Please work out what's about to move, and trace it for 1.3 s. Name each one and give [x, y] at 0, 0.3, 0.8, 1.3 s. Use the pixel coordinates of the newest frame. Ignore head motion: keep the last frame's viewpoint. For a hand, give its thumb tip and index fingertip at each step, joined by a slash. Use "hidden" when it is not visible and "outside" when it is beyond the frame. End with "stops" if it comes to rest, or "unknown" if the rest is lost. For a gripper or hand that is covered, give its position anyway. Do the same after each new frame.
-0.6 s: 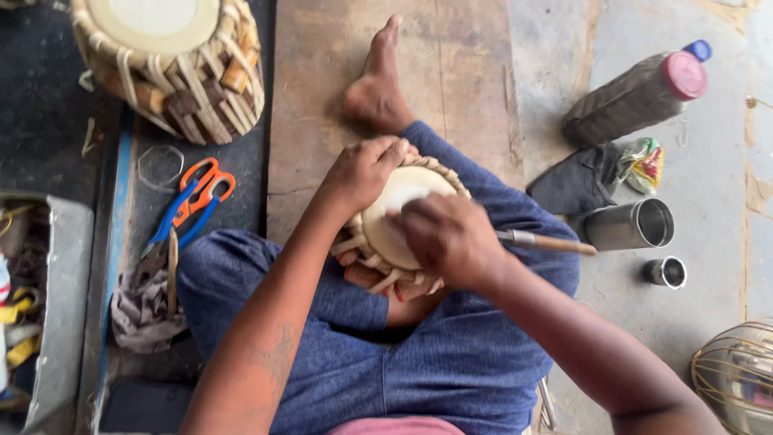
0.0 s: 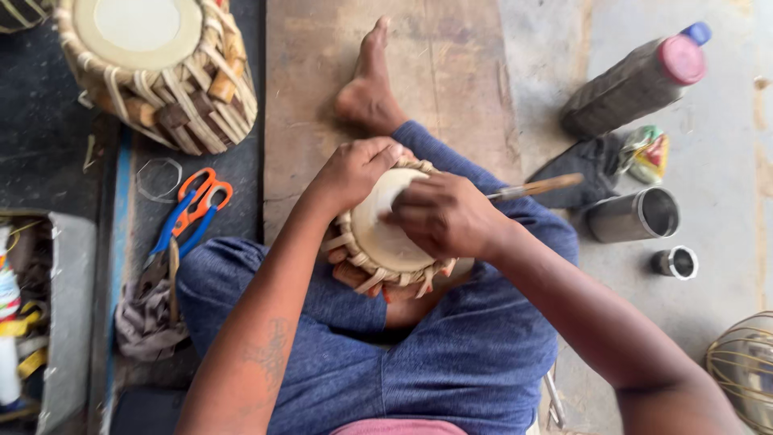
small tabla drum with cream head: [393, 227] [392, 226] [416, 207] [409, 171]
long metal scraper with wooden handle: [493, 197] [499, 215] [556, 173] [579, 166]
left hand: [397, 151]/[405, 157] [382, 143]/[388, 144] [372, 205]/[359, 165] [351, 161]/[345, 132]
right hand: [407, 239]/[383, 227] [446, 222]/[432, 211] [522, 134]/[521, 126] [553, 155]/[559, 139]

